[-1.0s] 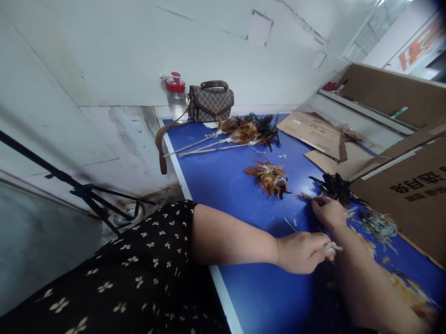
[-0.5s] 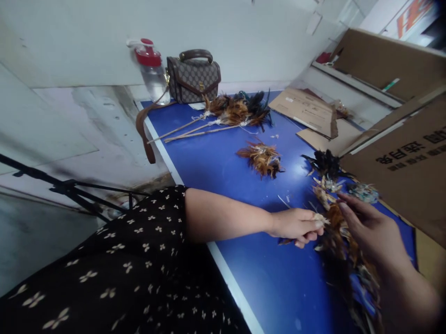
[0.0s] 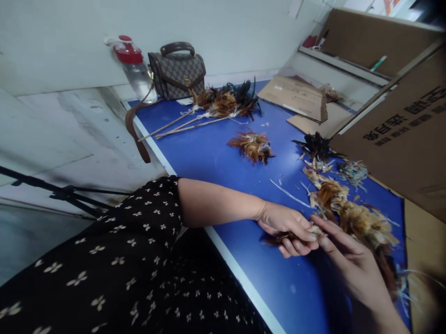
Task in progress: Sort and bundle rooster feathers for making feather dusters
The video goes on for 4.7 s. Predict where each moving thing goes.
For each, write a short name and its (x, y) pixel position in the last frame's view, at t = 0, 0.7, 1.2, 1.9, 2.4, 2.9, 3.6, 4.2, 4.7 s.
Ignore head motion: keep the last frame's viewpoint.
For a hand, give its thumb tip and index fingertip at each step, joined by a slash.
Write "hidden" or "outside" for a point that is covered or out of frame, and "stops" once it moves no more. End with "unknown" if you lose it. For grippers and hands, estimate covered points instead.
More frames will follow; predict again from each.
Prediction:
small brown feather bundle: (293, 238) (305, 229) (294, 232) (292, 229) (294, 196) (295, 166) (306, 229) (304, 238) (297, 240)
short white string: (289, 194) (289, 194) (289, 194) (289, 194) (289, 194) (296, 190) (319, 241) hidden hidden
left hand: (328, 246)/(305, 246) (335, 240)/(312, 238) (332, 234)/(313, 237) (324, 223)/(308, 226) unknown
right hand: (316, 238)/(312, 220) (323, 231)/(320, 223) (316, 232)/(318, 214) (313, 231)/(315, 213) (303, 208)/(298, 204) (298, 198)/(298, 200) (324, 239)/(320, 238) (311, 244)/(307, 230) (314, 239)/(308, 238)

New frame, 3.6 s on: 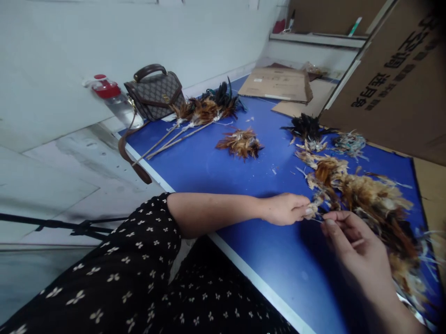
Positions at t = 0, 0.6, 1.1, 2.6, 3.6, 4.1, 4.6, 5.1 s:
small brown feather bundle: (307, 212) (304, 221) (298, 225) (297, 214) (304, 216) (310, 215) (308, 214) (316, 222)
short white string: (318, 221) hidden hidden (315, 216) (311, 215) hidden hidden hidden
left hand: (316, 213)/(304, 217) (327, 236)/(306, 232) (333, 235)/(311, 234) (330, 216)/(305, 219) (299, 220)/(300, 225) (315, 216)/(310, 221) (311, 214)/(306, 220) (321, 225)/(313, 229)
right hand: (325, 218)/(324, 218) (312, 226)/(308, 213) (315, 221)/(311, 221) (319, 227)/(319, 210) (313, 232)/(308, 233) (315, 223)/(312, 230) (313, 228)/(309, 236) (322, 224)/(317, 228)

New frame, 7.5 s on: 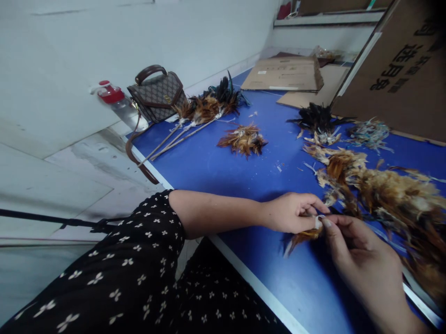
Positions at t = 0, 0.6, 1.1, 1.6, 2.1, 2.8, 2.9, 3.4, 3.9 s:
small brown feather bundle: (305, 236) (311, 232) (313, 230) (304, 235) (301, 237) (300, 248) stops
short white string: hidden (312, 203) (314, 210) (316, 216) (318, 223) hidden hidden hidden (326, 226)
left hand: (326, 234)/(327, 218) (339, 222)/(318, 210) (325, 218)/(322, 221) (318, 224)/(322, 232) (317, 224)/(316, 219) (320, 238)/(315, 227) (320, 240)/(315, 228) (320, 234)/(315, 224) (327, 244)/(317, 227)
right hand: (323, 223)/(322, 220) (323, 219)/(332, 213) (325, 216)/(327, 220) (319, 219)/(319, 222) (325, 225)/(326, 231) (319, 226)/(320, 231) unknown

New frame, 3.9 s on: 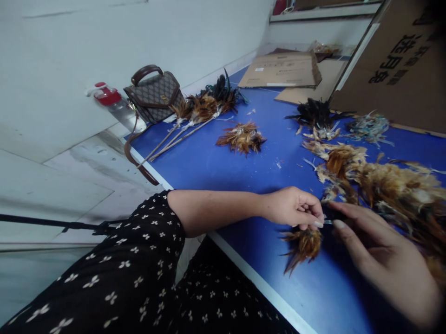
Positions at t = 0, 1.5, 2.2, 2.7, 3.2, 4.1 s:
small brown feather bundle: (304, 244) (305, 244) (316, 222) (310, 225) (304, 235) (317, 210)
short white string: (327, 222) (322, 227) (325, 215) (330, 211) hidden hidden
left hand: (328, 240)/(318, 222) (323, 235)/(317, 226) (322, 217)/(320, 221) (316, 214)/(308, 215) (334, 236)/(318, 223) (325, 224)/(332, 205)
right hand: (335, 224)/(329, 209) (322, 222)/(320, 215) (324, 215)/(325, 209) (338, 216)/(338, 217) (325, 225)/(337, 235) (337, 221)/(348, 231)

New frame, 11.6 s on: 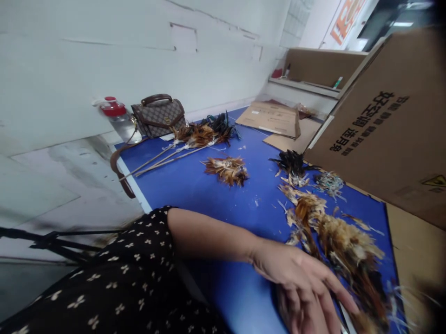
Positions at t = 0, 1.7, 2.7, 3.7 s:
metal scissors: (346, 318) (346, 318) outside hidden
dark brown feather bundle: (309, 241) (309, 241) (309, 241) (307, 252)
left hand: (328, 312)/(347, 324) (295, 263)/(296, 268) (295, 269)/(294, 271) (310, 280)/(305, 275)
right hand: (284, 278)/(273, 262) outside outside (318, 290)/(322, 268)

